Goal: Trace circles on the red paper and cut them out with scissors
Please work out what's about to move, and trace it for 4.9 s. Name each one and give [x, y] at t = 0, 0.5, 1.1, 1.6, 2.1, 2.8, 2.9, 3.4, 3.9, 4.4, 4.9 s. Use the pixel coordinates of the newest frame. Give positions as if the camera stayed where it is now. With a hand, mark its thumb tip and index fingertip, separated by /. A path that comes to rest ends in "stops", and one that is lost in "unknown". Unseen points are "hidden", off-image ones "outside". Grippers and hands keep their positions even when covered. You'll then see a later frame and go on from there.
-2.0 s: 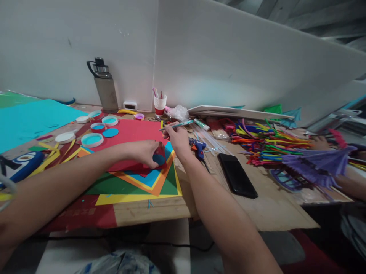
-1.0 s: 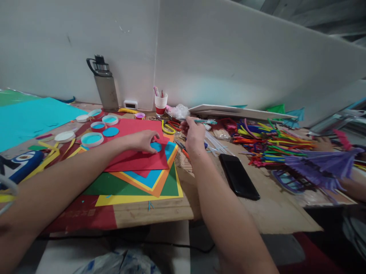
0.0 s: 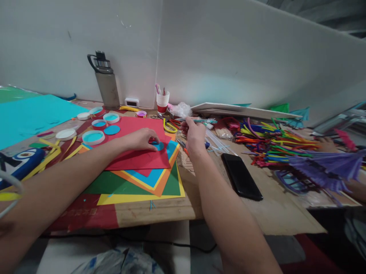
teal and grey pen: [202, 120] [200, 121] [198, 122] [194, 123] [183, 125] [175, 130] [176, 130] [175, 131] [176, 131] [174, 133] [172, 134]
left hand: [159, 150]/[159, 145] [160, 147]/[159, 142] [141, 147]/[143, 141] [152, 140]/[153, 138] [154, 146]/[159, 149] [152, 143]/[157, 144] [152, 142]/[157, 143] [154, 147]/[158, 147] stops
right hand: [186, 114]/[185, 121] [184, 116]/[184, 122] [184, 117]/[184, 123] [181, 119]/[181, 124] [173, 127]/[171, 130] [167, 134]/[167, 140] [168, 134]/[167, 139] [168, 134]/[168, 141] [168, 134]/[168, 140] [167, 136]/[168, 143] [167, 138]/[167, 144]

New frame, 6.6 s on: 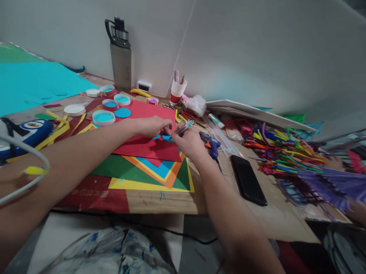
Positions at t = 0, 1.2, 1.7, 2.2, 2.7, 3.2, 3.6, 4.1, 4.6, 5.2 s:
teal and grey pen: [183, 129] [184, 130] [190, 128] [194, 125] [181, 121] [174, 118] [171, 119] [168, 121] [167, 119] [172, 117]
left hand: [158, 132]/[171, 131] [157, 133]/[170, 138] [161, 138]/[171, 138] [162, 142]/[168, 143] [176, 162]/[167, 151] [179, 162]/[169, 145] stops
right hand: [174, 134]/[173, 138] [175, 136]/[174, 140] [182, 135]/[181, 137] [183, 128]/[184, 130] [173, 126]/[172, 129] [169, 124]/[169, 127] [166, 125]/[167, 128] [164, 127]/[166, 130] [163, 126]/[166, 129] [167, 122]/[168, 127]

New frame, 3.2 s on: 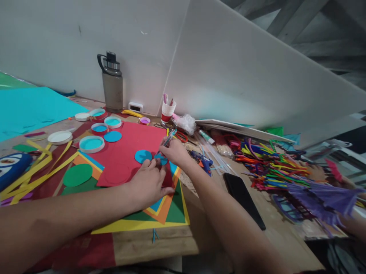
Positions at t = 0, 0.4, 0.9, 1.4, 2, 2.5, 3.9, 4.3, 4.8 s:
teal and grey pen: [167, 142] [163, 143] [161, 145] [160, 143] [165, 140] [170, 138] [177, 140] [179, 141] [181, 147]
left hand: [174, 189]/[163, 169] [174, 190]/[162, 172] [173, 191]/[163, 169] [174, 192]/[162, 171] [175, 191]/[163, 172] [175, 191]/[164, 172] [175, 188]/[162, 172] [173, 182]/[163, 167] [170, 178]/[160, 170]
right hand: [162, 148]/[162, 151] [159, 149]/[160, 152] [157, 151]/[159, 154] [156, 150]/[159, 153] [160, 146]/[161, 150] [163, 146]/[164, 148] [169, 146]/[170, 147] [171, 148]/[171, 151] [174, 152]/[173, 156]

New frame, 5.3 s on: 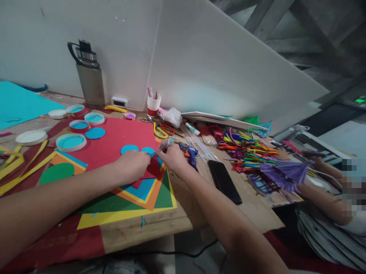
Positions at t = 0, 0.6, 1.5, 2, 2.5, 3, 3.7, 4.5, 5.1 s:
teal and grey pen: [165, 145] [179, 142] [182, 141] [180, 141] stops
small blue paper circle: [148, 152] [148, 153] [150, 140] stops
left hand: [147, 162]/[144, 162] [150, 156]/[149, 146] [150, 144]/[147, 141] [149, 144]/[150, 139] [150, 143]/[149, 138] [146, 138]/[145, 136] [147, 143]/[146, 140] [150, 144]/[146, 142] [148, 138]/[147, 136]
right hand: [160, 149]/[160, 154] [169, 142]/[168, 147] [172, 141]/[172, 144] [172, 142]/[171, 145] stops

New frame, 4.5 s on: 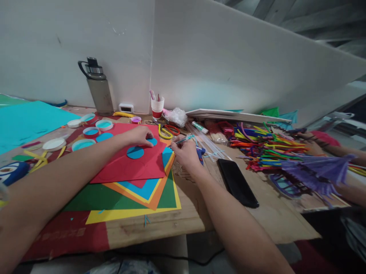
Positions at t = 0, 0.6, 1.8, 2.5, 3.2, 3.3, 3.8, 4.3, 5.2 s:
teal and grey pen: [181, 141] [181, 141] [167, 133] [172, 132] [172, 133] [172, 133] [172, 133] [171, 133] [167, 134]
left hand: [153, 145]/[150, 143] [152, 139]/[151, 137] [142, 145]/[152, 146] [145, 144]/[153, 145] [147, 145]/[153, 145] [146, 145]/[153, 145] [144, 143]/[153, 144] [143, 144]/[153, 145] [141, 144]/[153, 144]
right hand: [173, 143]/[173, 146] [173, 143]/[172, 147] [156, 133]/[157, 138] [162, 131]/[162, 135] [161, 132]/[160, 137] [162, 132]/[161, 137] [162, 132]/[161, 136] [161, 132]/[160, 137] [160, 134]/[158, 138]

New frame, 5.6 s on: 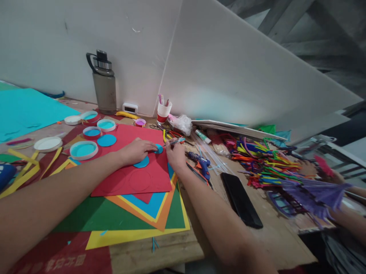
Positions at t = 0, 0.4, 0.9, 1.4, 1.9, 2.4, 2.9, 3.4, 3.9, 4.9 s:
teal and grey pen: [174, 142] [175, 142] [175, 142] [173, 142] [173, 142] [172, 145] [166, 147] [166, 147] [162, 147] [177, 143]
right hand: [167, 141]/[165, 145] [168, 141]/[166, 146] [167, 141]/[165, 146] [166, 142]/[164, 145] [166, 143]/[165, 146] [166, 145]/[165, 150] [161, 148]/[161, 154] [158, 147]/[157, 152] [156, 148]/[154, 152] [167, 146]/[166, 150]

